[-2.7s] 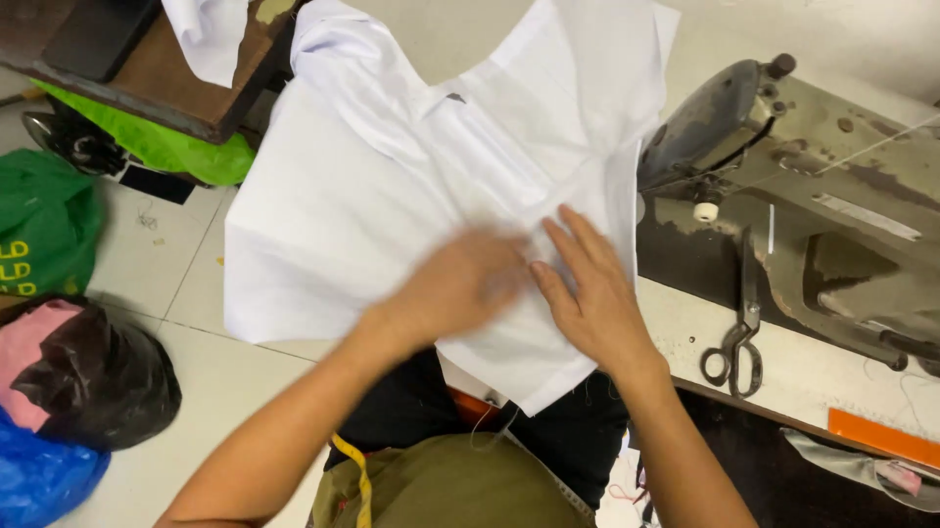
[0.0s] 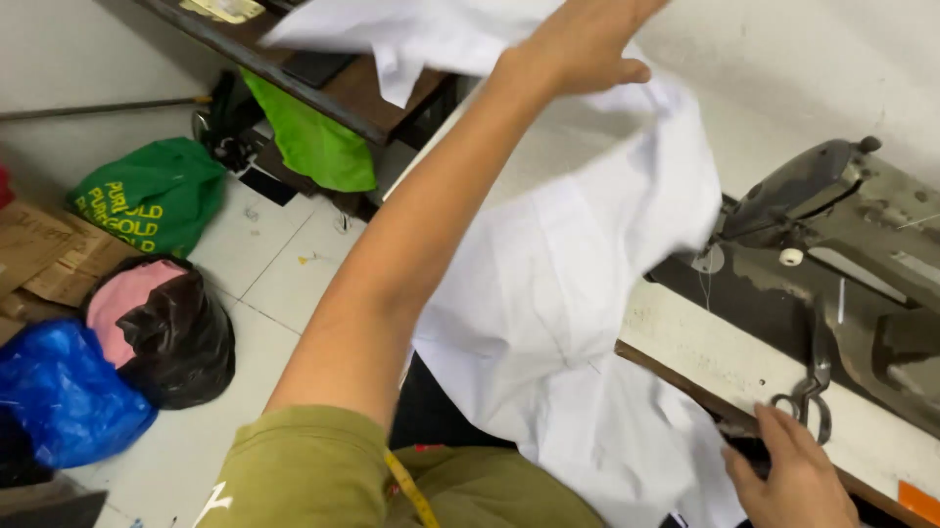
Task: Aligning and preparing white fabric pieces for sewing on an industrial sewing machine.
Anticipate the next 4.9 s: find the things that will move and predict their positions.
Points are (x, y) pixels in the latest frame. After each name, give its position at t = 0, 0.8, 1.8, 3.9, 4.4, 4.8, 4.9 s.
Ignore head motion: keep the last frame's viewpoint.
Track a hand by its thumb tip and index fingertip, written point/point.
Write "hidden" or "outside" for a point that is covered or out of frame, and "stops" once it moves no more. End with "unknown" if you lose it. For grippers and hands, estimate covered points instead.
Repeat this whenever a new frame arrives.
large white shirt body: (551, 286) (565, 338) (518, 255) (536, 201) stops
white hemmed sleeve piece: (399, 62) (399, 62) (399, 62) (441, 35) (637, 187) (674, 233) (672, 237)
left hand: (647, 77)/(671, 2) (417, 309)/(407, 320) (655, 226)/(652, 176) outside (593, 57)/(617, 72) (637, 226)/(646, 189) (653, 255)/(642, 172)
right hand: (732, 452)/(762, 402) (654, 244)/(632, 223) (630, 516)/(639, 523) unknown

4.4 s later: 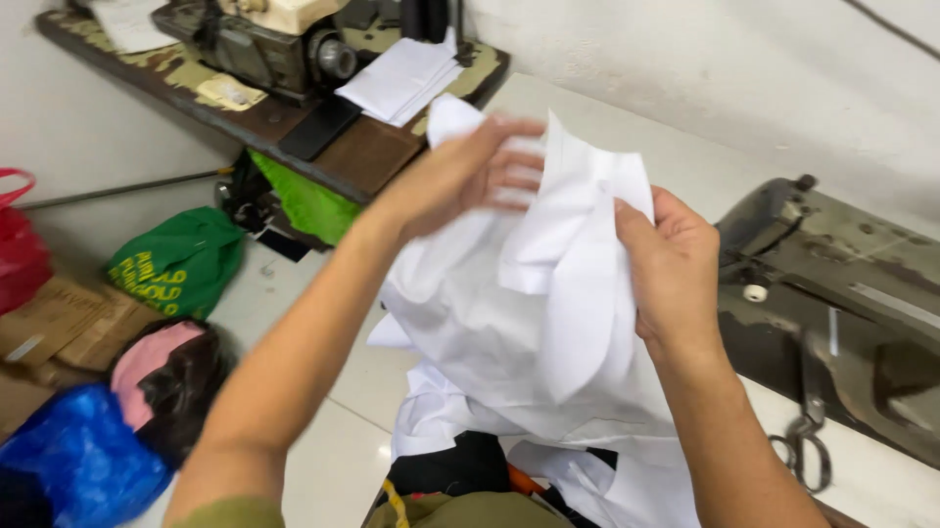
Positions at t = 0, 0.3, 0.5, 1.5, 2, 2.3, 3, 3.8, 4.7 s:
large white shirt body: (492, 345) (492, 345) (492, 345) (492, 345) (492, 345) (492, 345) (492, 345) (492, 345) (544, 221)
white hemmed sleeve piece: (580, 242) (631, 281) (631, 285) (591, 329) (623, 373) (621, 309) (592, 382) (610, 364) (617, 359)
left hand: (514, 135)/(549, 141) (590, 277)/(598, 241) (609, 304)/(595, 224) (546, 300)/(588, 261) (602, 245)/(686, 199) (571, 193)/(678, 165) (601, 260)/(614, 231) (662, 290)/(691, 274) (650, 263)/(662, 246)
right hand: (606, 205)/(599, 193) (666, 248)/(666, 231) (675, 270)/(679, 243) (764, 414)/(677, 323) (710, 303)/(701, 254) (679, 407)/(663, 286) (686, 391)/(703, 359) (700, 310)/(696, 307) (691, 302)/(689, 301)

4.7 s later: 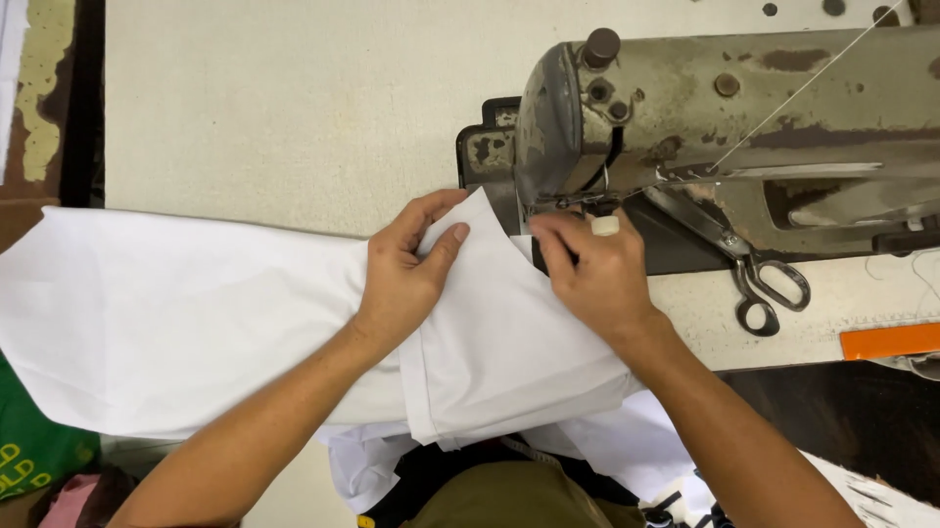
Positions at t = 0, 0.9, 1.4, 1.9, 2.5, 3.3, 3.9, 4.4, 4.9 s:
white hemmed sleeve piece: (492, 345) (473, 353) (460, 337) (458, 334) (459, 334) (464, 344) (492, 340) (504, 342) (511, 338)
left hand: (462, 223)/(464, 188) (491, 249)/(490, 245) (485, 237)/(464, 240) (489, 233)/(464, 240) (492, 232)/(464, 239) (491, 236)/(478, 225) (516, 267)/(519, 231) (520, 268)/(516, 229) (531, 281)/(521, 235)
right hand: (540, 224)/(537, 225) (511, 334)/(513, 285) (508, 317)/(500, 275) (508, 316)/(503, 264) (508, 317)/(504, 263) (501, 315)/(499, 268) (524, 294)/(524, 245) (536, 249)/(539, 213) (590, 200)/(604, 202)

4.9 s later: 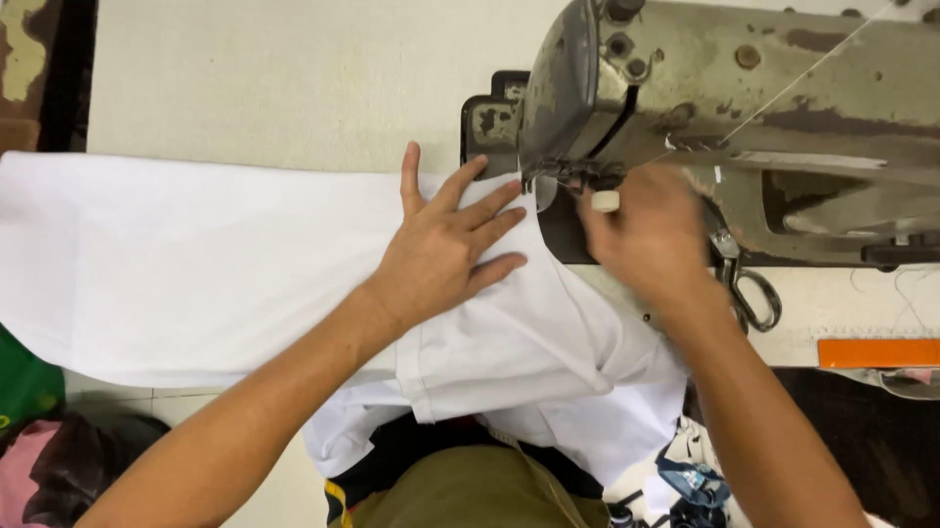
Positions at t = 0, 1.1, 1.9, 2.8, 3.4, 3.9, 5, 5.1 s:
large white shirt body: (250, 271) (287, 300) (291, 279) (271, 282) (275, 274) (267, 261) (258, 265) (253, 270)
white hemmed sleeve piece: (499, 315) (512, 325) (509, 303) (473, 294) (469, 284) (440, 272) (429, 259) (417, 257)
left hand: (525, 260)/(519, 214) (524, 303)/(516, 299) (528, 300)/(519, 298) (526, 274)/(514, 267) (535, 277)/(522, 272) (516, 252)/(503, 244) (528, 322)/(524, 236) (526, 329)/(521, 246)
right hand: (592, 186)/(605, 190) (590, 308)/(562, 278) (568, 308)/(549, 281) (552, 332)/(543, 278) (553, 330)/(548, 282) (524, 324)/(534, 268) (518, 334)/(538, 289) (527, 345)/(537, 287)

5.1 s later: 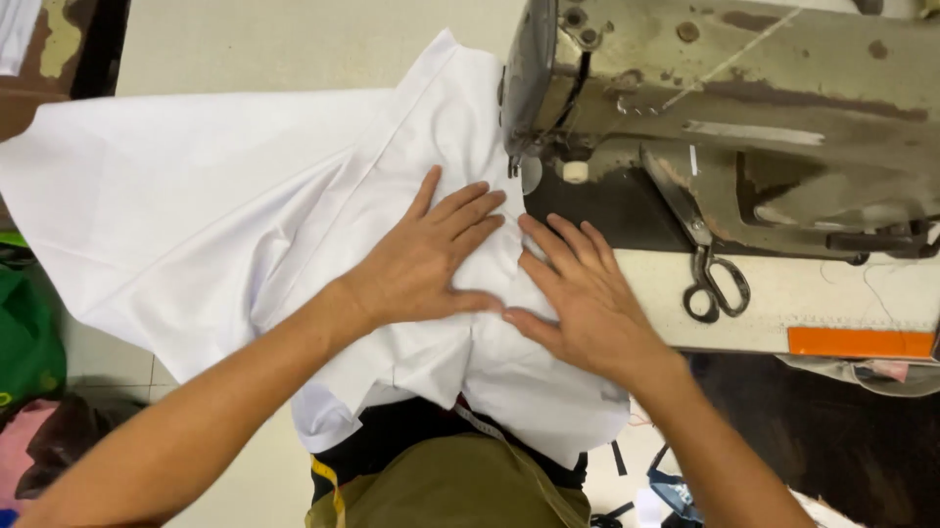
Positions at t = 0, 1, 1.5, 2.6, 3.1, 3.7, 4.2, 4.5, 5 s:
large white shirt body: (250, 227) (252, 233) (264, 203) (254, 217) (274, 247) (241, 213) (232, 210) stops
white hemmed sleeve piece: (404, 227) (404, 227) (408, 190) (395, 187) (387, 148) (411, 135) (397, 154) stops
left hand: (503, 299)/(502, 222) (497, 245)/(488, 243) (485, 216)/(476, 212) (477, 228)/(475, 178) (284, 115)/(254, 61) (429, 203)/(442, 204) (492, 222)/(490, 222) (491, 229)/(493, 228) (486, 219)/(490, 214)
right hand: (505, 315)/(517, 264) (514, 322)/(523, 265) (488, 306)/(506, 244) (472, 311)/(488, 240) (449, 318)/(474, 248) (465, 333)/(483, 263) (469, 333)/(484, 261) (469, 331)/(484, 262) (480, 318)/(495, 250)

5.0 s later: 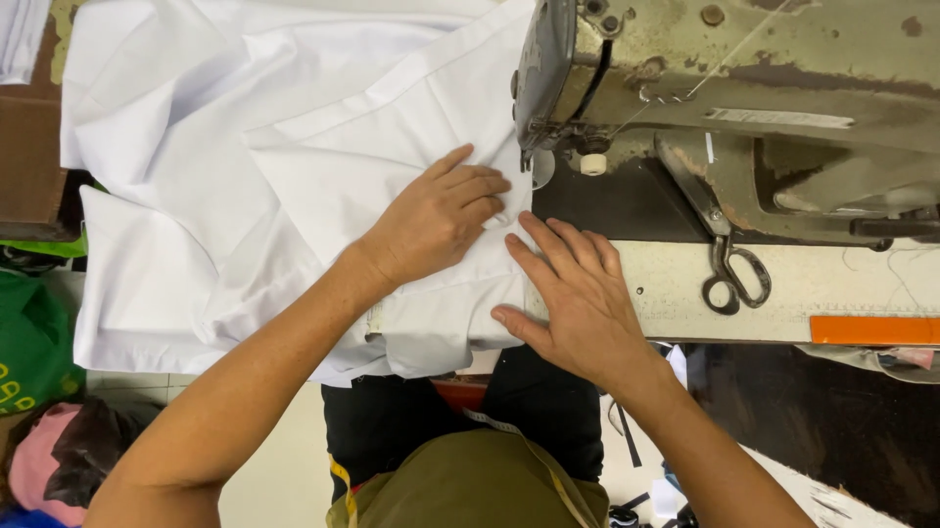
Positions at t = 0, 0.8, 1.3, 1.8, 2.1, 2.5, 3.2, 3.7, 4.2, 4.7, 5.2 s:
large white shirt body: (247, 205) (252, 211) (248, 210) (249, 208) (251, 207) (249, 210) (246, 228) (277, 232) (257, 220) (275, 202) (271, 199)
white hemmed sleeve piece: (404, 144) (409, 147) (412, 139) (416, 132) (422, 126) (419, 129) (417, 119) (430, 108) (442, 106) (437, 124) (434, 129)
left hand: (499, 213)/(503, 208) (504, 227)/(509, 218) (513, 226)/(510, 216) (522, 231)/(518, 223) (520, 221)/(518, 214) (531, 219)/(524, 217) (428, 249)/(400, 197) (351, 203)/(315, 141) (380, 213)/(363, 165) (502, 221)/(502, 206) (507, 234)/(494, 240)
right hand: (496, 313)/(509, 244) (498, 311)/(512, 242) (498, 307)/(510, 241) (496, 306)/(508, 243) (489, 302)/(502, 236) (489, 306)/(503, 248) (530, 355)/(532, 322) (492, 382)/(480, 336) (573, 381)/(575, 358) (503, 308)/(514, 245) (503, 307)/(514, 247)

